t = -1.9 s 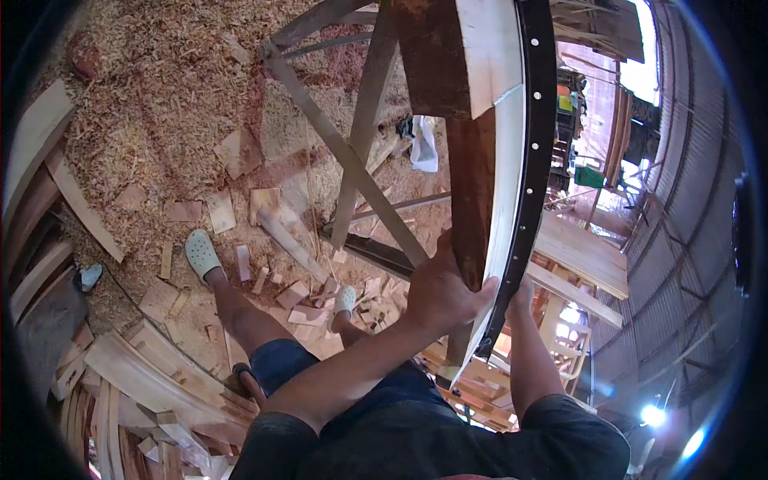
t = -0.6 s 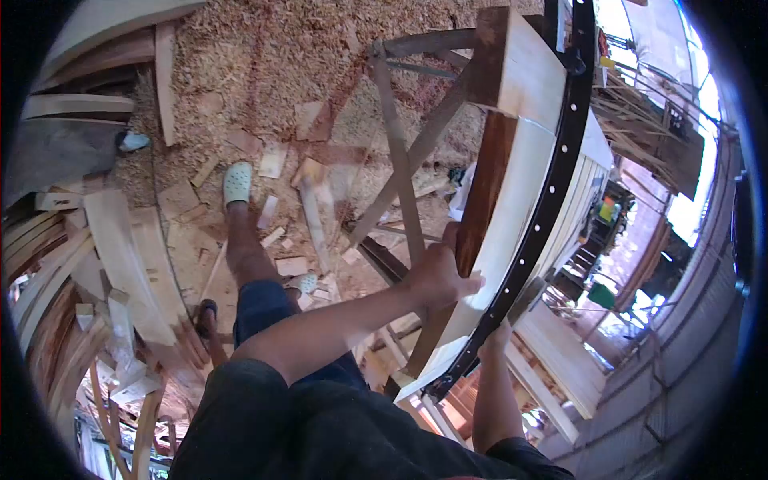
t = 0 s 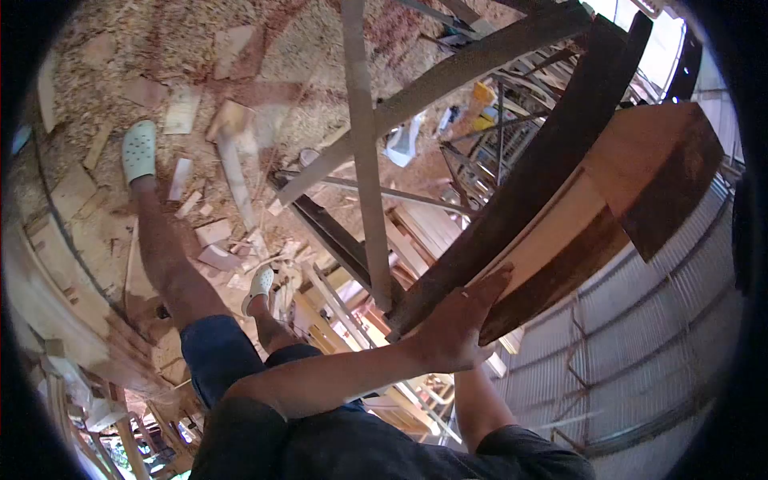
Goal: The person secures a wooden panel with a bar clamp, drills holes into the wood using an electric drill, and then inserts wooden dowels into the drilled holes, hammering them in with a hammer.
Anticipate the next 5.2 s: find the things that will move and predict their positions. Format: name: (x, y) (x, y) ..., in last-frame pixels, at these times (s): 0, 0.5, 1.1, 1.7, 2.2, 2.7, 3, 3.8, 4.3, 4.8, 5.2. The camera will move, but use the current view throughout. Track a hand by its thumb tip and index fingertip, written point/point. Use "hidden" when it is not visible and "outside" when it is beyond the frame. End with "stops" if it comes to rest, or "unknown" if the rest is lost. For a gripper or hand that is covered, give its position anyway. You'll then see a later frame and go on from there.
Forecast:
left hand: (491, 341)/(508, 263) (490, 346)/(506, 269) (485, 345)/(507, 272) (486, 340)/(507, 271) (495, 337)/(503, 287) (498, 333)/(494, 302) (498, 348)/(493, 319) (439, 377)/(444, 374) (410, 361)/(407, 355) (411, 361)/(410, 361) (426, 347)/(428, 343)
right hand: (475, 316)/(462, 314) (472, 321)/(459, 320) (472, 331)/(460, 331) (468, 317)/(456, 318) (459, 299)/(448, 300) (476, 356)/(470, 353) (443, 377)/(436, 379) (382, 393)/(374, 397) (302, 394)/(297, 394) (297, 389)/(292, 391) (374, 348)/(371, 348)

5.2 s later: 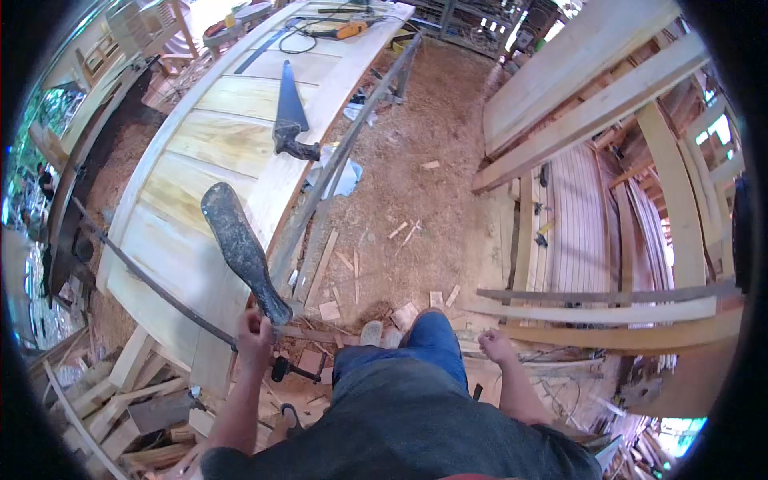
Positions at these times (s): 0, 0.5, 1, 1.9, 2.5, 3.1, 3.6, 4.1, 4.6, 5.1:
orange and black electric drill: (342, 30) (342, 30) (342, 30) (342, 33) (338, 41) (328, 49) (356, 93) (397, 112) (435, 234) (403, 274)
dark club-shaped wooden mallet: (244, 252) (245, 232) (245, 177) (231, 170) stops
left hand: (272, 319)/(259, 315) (310, 260)/(277, 269) (286, 204)/(275, 207) (352, 87)/(325, 91) (353, 95)/(325, 97) (382, 24)/(355, 33) (400, 66)/(375, 72) (436, 82)/(414, 101) (486, 198)/(460, 236) (456, 277)/(408, 309)
right hand: (482, 339)/(483, 341) (489, 248)/(488, 252) (496, 193)/(497, 195) (369, 26)/(366, 19) (362, 29)/(350, 24) (372, 29)/(354, 23) (409, 60)/(389, 60) (357, 34)/(350, 40) (297, 102)/(308, 115) (280, 157)/(282, 139)

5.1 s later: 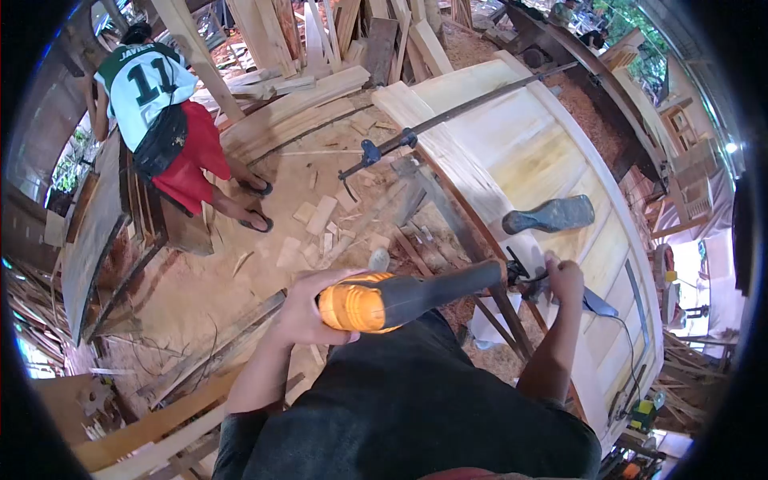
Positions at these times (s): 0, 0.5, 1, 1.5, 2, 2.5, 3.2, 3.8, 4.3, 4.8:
orange and black electric drill: (390, 300) (404, 133) (433, 71) (426, 83) (435, 85) (432, 59) (438, 54) (444, 47) (446, 47) (447, 54)
left hand: (356, 339)/(364, 272) (371, 150)/(397, 109) (417, 84)/(441, 43) (417, 89)/(443, 64) (434, 73)/(463, 64) (444, 43)/(459, 42) (447, 42)/(464, 41) (457, 38)/(468, 38) (459, 39)/(469, 39) (456, 43)/(470, 45)
right hand: (548, 259)/(561, 270) (451, 152)/(439, 127) (433, 67)/(461, 78) (425, 92)/(448, 85) (436, 93)/(455, 97) (438, 61)/(455, 70) (446, 53)/(458, 63) (451, 40)/(461, 49) (452, 37)/(463, 46) (450, 48)/(461, 57)

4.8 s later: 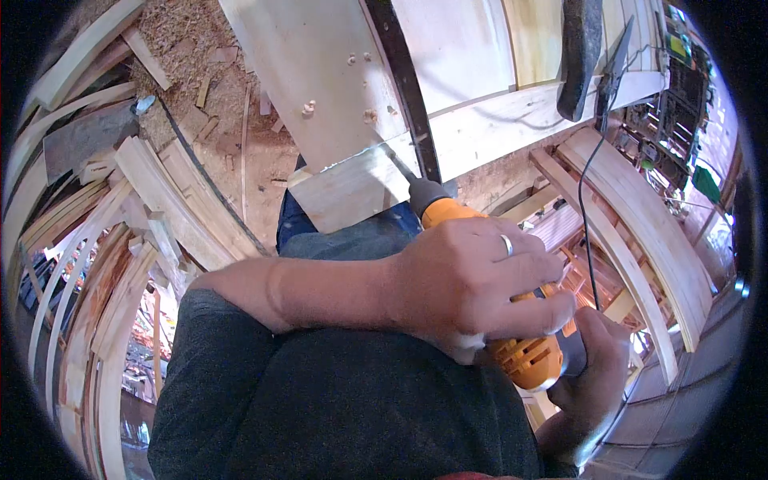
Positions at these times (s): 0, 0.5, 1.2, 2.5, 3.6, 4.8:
orange and black electric drill: (510, 306) (508, 301) (504, 298) (528, 361) (467, 365) (455, 332)
left hand: (531, 323)/(563, 299) (524, 329)/(558, 301) (515, 330)/(546, 293) (550, 407)/(579, 396) (474, 393)/(508, 386) (464, 360)/(485, 335)
right hand: (551, 341)/(564, 312) (545, 343)/(561, 312) (549, 337)/(559, 312) (564, 398)/(590, 374) (498, 398)/(528, 369) (499, 370)/(512, 344)

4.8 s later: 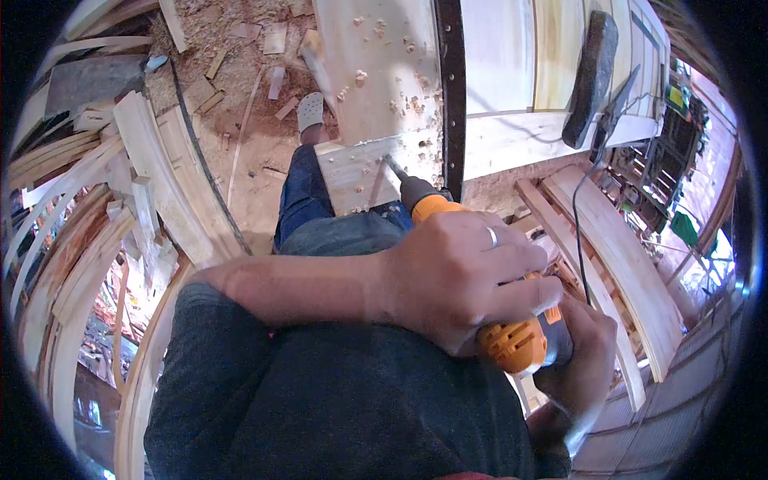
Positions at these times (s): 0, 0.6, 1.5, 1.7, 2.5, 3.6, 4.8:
orange and black electric drill: (498, 300) (503, 300) (522, 343) (523, 371) (496, 433) hidden hidden
left hand: (518, 320)/(546, 286) (513, 326)/(549, 286) (521, 380)/(567, 350) (518, 405)/(576, 389) (478, 435)/(531, 458) unknown
right hand: (528, 346)/(543, 317) (529, 342)/(544, 315) (539, 381)/(563, 353) (540, 403)/(571, 381) (520, 427)/(538, 427) unknown

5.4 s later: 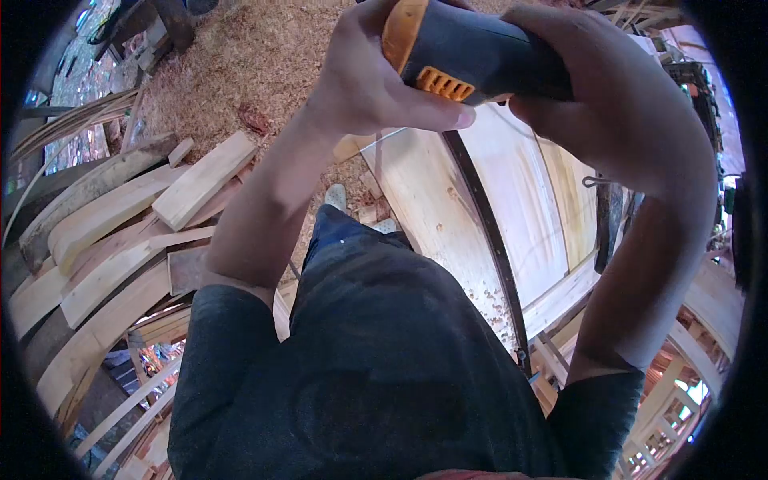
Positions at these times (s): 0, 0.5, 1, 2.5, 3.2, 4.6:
orange and black electric drill: (456, 54) (454, 51) (464, 54) (443, 60) (430, 69) (410, 82)
left hand: (456, 118)/(465, 5) (459, 117)/(465, 19) (466, 119)/(467, 2) (449, 127)/(447, 13) (452, 121)/(444, 37) (433, 121)/(414, 54)
right hand: (523, 118)/(531, 86) (515, 110)/(509, 61) (537, 131)/(544, 86) (535, 116)/(532, 93) (510, 100)/(494, 61) (483, 94)/(463, 76)

